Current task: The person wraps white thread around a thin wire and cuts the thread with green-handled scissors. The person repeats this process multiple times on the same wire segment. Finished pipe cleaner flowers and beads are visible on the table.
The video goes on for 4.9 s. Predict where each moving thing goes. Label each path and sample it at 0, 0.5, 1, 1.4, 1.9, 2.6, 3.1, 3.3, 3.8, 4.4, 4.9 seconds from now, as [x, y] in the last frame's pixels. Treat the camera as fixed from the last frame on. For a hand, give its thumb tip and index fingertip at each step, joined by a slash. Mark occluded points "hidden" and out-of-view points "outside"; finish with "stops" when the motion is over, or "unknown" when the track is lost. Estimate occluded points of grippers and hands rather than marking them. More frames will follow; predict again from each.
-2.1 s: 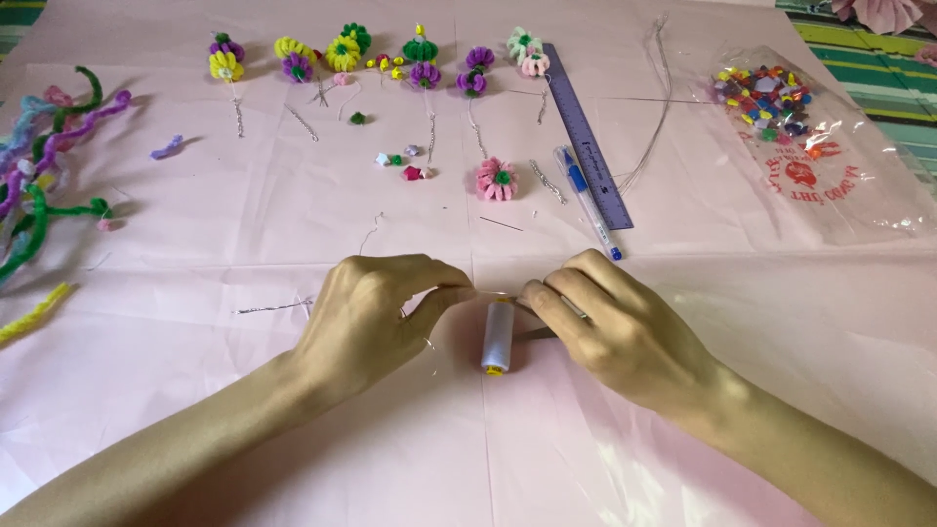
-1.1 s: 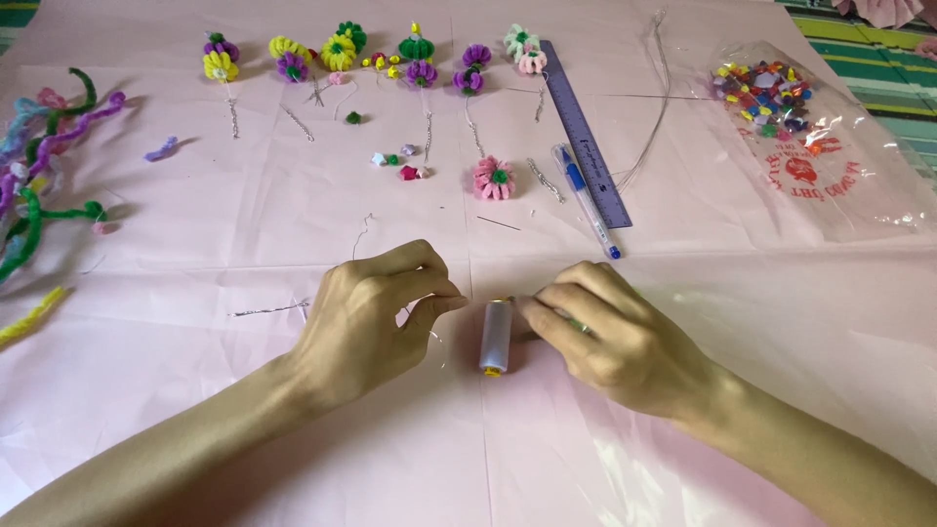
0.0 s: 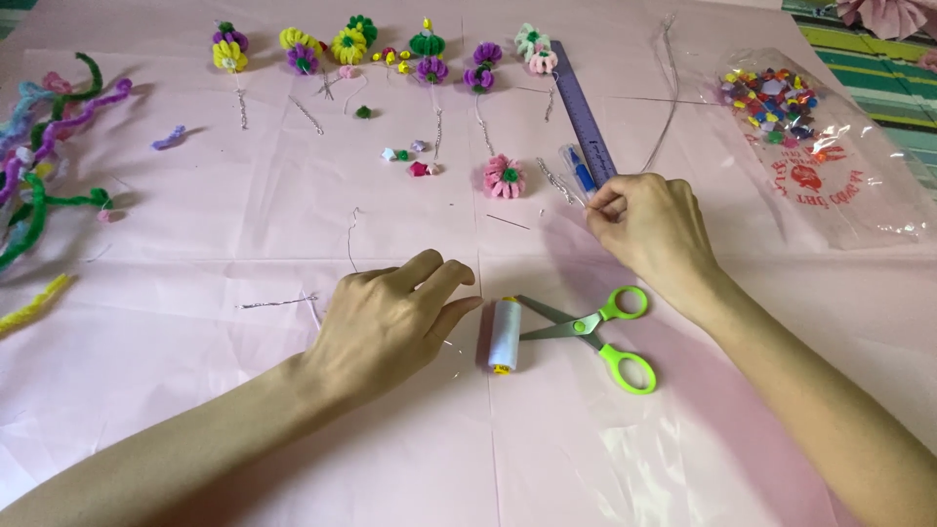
long thin silver wire: [350, 249] [350, 249] [319, 268] [500, 287] [503, 301] [524, 324] [525, 327] [521, 323] [536, 297] [515, 250] [507, 231]
left hand: [471, 295]/[459, 282] [466, 277]/[451, 275] [471, 282]/[479, 271] [468, 286]/[485, 285] [442, 294]/[460, 317] [472, 327]/[497, 330] [429, 306]/[469, 318] [446, 307]/[457, 327] [512, 275]/[510, 316] [490, 244]/[503, 268] [486, 249]/[507, 263]
right hand: [594, 213]/[591, 213] [486, 327]/[493, 321] [523, 291]/[513, 299] [521, 292]/[523, 280] [574, 287]/[539, 300] [590, 315]/[543, 320] [580, 312]/[563, 323] [561, 326]/[552, 324] [575, 279]/[546, 278] [538, 258]/[509, 255] [533, 252]/[526, 243]

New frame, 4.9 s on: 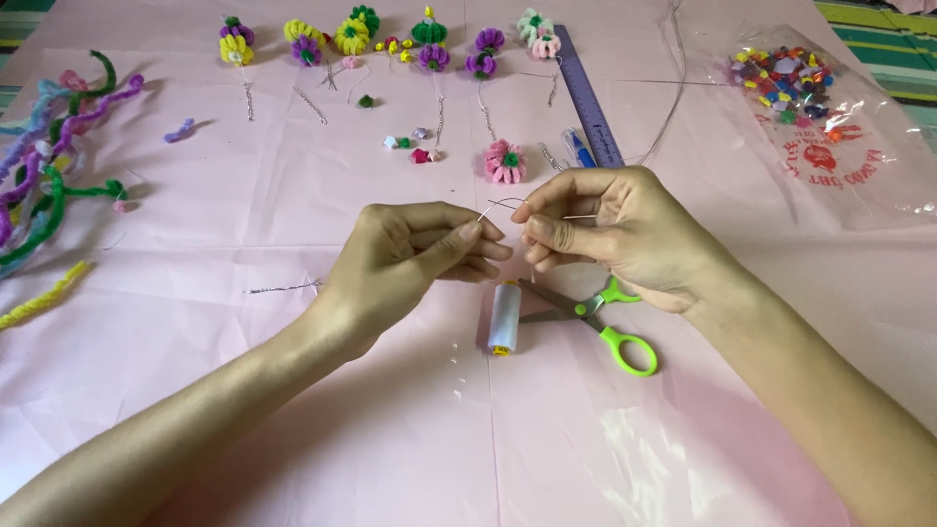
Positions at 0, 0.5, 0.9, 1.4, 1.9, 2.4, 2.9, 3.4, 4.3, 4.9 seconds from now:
long thin silver wire: [493, 205] [497, 242] [505, 250] [509, 261] [514, 264] [514, 265] [508, 260] [504, 258] [504, 259] [498, 271]
left hand: [478, 227]/[501, 242] [490, 249]/[513, 270] [500, 266]/[522, 254] [502, 272]/[529, 278] [503, 273]/[527, 288] [503, 270]/[527, 297] [502, 273]/[528, 295] [503, 267]/[520, 306] [506, 271]/[511, 307] [452, 289]/[485, 294]
right hand: [527, 230]/[521, 223] [502, 245]/[515, 237] [514, 238]/[522, 234] [528, 224]/[537, 245] [528, 248]/[532, 253] [520, 254]/[530, 254] [513, 261]/[521, 260] [502, 265]/[516, 264] [503, 245]/[502, 252] [518, 270]/[499, 262]

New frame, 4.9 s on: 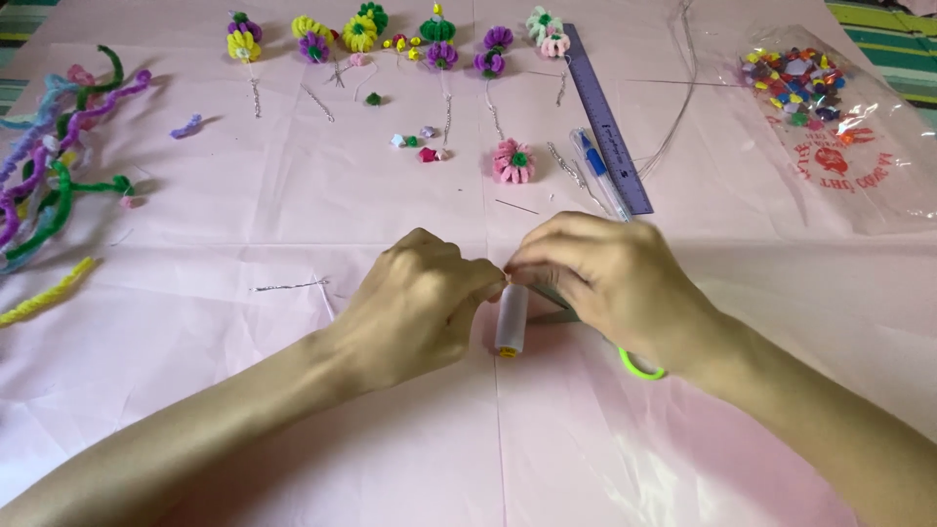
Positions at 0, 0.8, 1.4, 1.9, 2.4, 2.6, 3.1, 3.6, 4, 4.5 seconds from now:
long thin silver wire: [507, 274] [517, 264] [521, 295] [517, 279] [509, 273] [506, 283] [508, 274] [498, 274] [505, 284] [505, 274]
left hand: [460, 290]/[493, 296] [478, 259]/[480, 283] [468, 294]/[503, 313] [435, 261]/[494, 268] [455, 265]/[488, 278] [434, 278]/[498, 287] [427, 266]/[469, 280] [420, 268]/[455, 284] [469, 282]/[477, 281] [419, 273]/[479, 277]
right hand: [527, 273]/[508, 265] [548, 268]/[548, 269] [585, 303]/[529, 309] [572, 277]/[549, 283] [531, 281]/[526, 264] [560, 277]/[526, 285] [561, 267]/[540, 265] [548, 279]/[531, 262] [541, 289]/[520, 274] [545, 273]/[528, 282]

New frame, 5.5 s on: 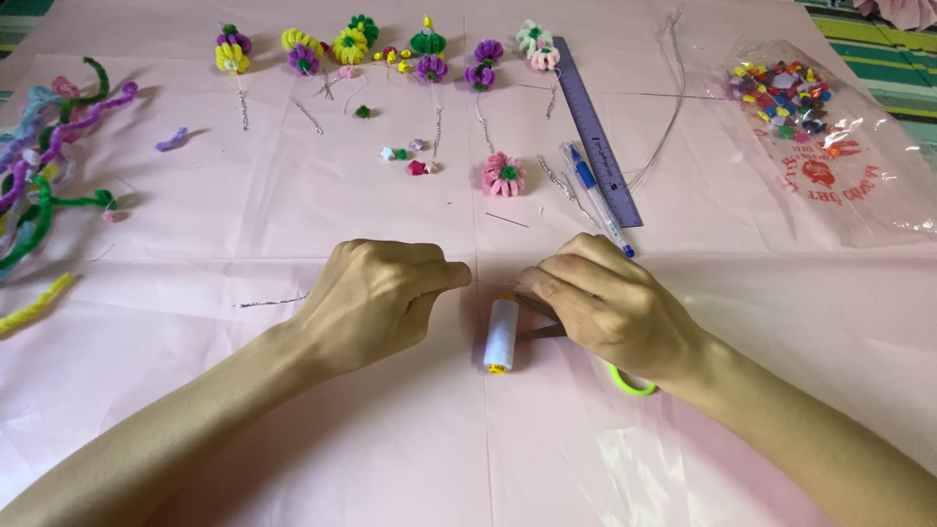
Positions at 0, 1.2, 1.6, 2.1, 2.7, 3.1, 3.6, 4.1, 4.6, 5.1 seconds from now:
left hand: [405, 274]/[465, 282] [442, 289]/[475, 292] [447, 275]/[456, 276] [456, 270]/[454, 283] [452, 275]/[453, 279] [456, 274]/[461, 280] [447, 267]/[449, 274] [439, 286]/[459, 284] [461, 289]/[468, 283] [457, 247]/[478, 236]
right hand: [526, 281]/[527, 286] [545, 271]/[525, 301] [530, 285]/[522, 280] [524, 284]/[526, 296] [505, 274]/[507, 272] [503, 271]/[493, 287] [524, 277]/[526, 274] [514, 283]/[496, 283] [518, 276]/[517, 277] [540, 252]/[530, 253]

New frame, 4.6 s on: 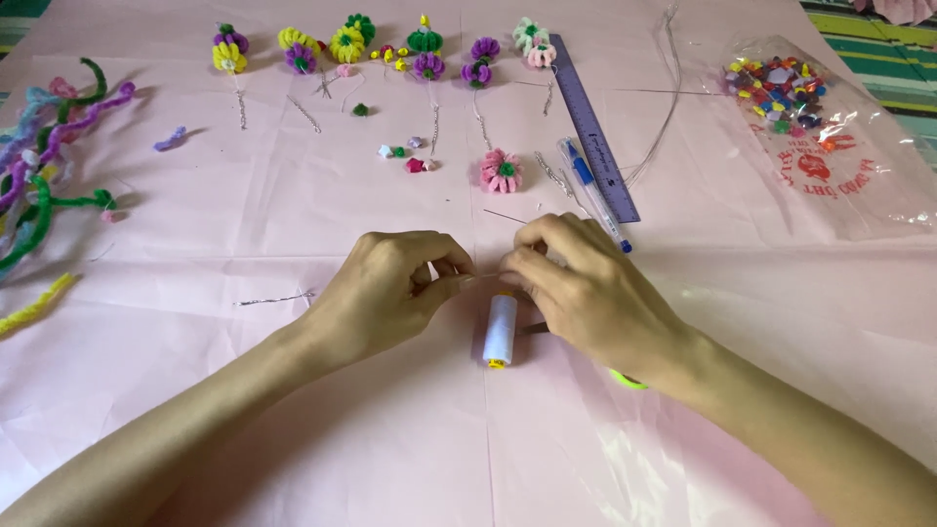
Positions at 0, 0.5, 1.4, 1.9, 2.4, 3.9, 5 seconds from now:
green-handled scissors: [628, 379] [628, 379] [628, 379] [628, 379] [584, 322] [526, 297] [520, 315]
long thin silver wire: [488, 275] [494, 259] [459, 211] [453, 241] [479, 229] [494, 252] [497, 269]
left hand: [461, 283]/[468, 277] [456, 240]/[477, 230] [458, 225]/[466, 229] [467, 251]/[453, 254] [453, 239]/[422, 249] [479, 267]/[461, 265] [466, 284]/[486, 295]
right hand: [516, 269]/[516, 270] [538, 245]/[529, 246] [469, 301]/[479, 305] [612, 311]/[600, 278] [636, 369]/[619, 328] [538, 364]/[503, 337] [529, 390]/[545, 348]

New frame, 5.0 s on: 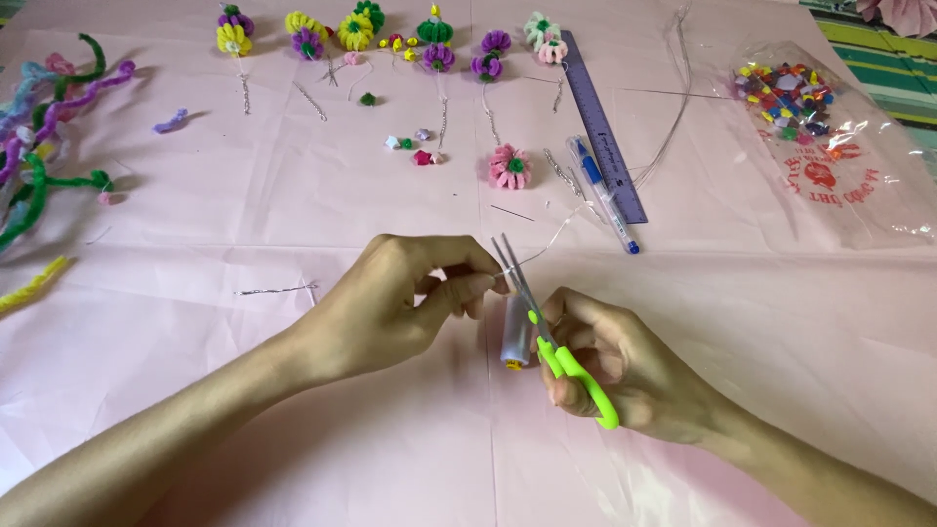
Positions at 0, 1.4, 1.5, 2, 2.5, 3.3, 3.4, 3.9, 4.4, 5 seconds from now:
green-handled scissors: [534, 316] [534, 311] [528, 319] [540, 322] [545, 304] [513, 286] [517, 288] [512, 284] [522, 284] [522, 286]
long thin silver wire: [511, 268] [505, 267] [495, 277] [503, 283] [517, 284] [494, 260] [498, 270] [497, 279] [497, 280] [501, 271]
left hand: [478, 283]/[498, 295] [488, 279]/[493, 235] [490, 307]/[535, 218] [500, 294]/[498, 311] [512, 302]/[503, 343] [438, 286]/[477, 296] [434, 286]/[482, 293] [444, 283]/[484, 297] [449, 290]/[488, 308] [435, 281]/[486, 290]
right hand: [540, 393]/[554, 349] [591, 379]/[521, 392] [602, 385]/[516, 407] [620, 398]/[518, 411] [624, 377]/[509, 388] [551, 345]/[513, 384] [573, 355]/[510, 384] [558, 356]/[508, 381] [565, 359]/[502, 373] [562, 349]/[508, 385]

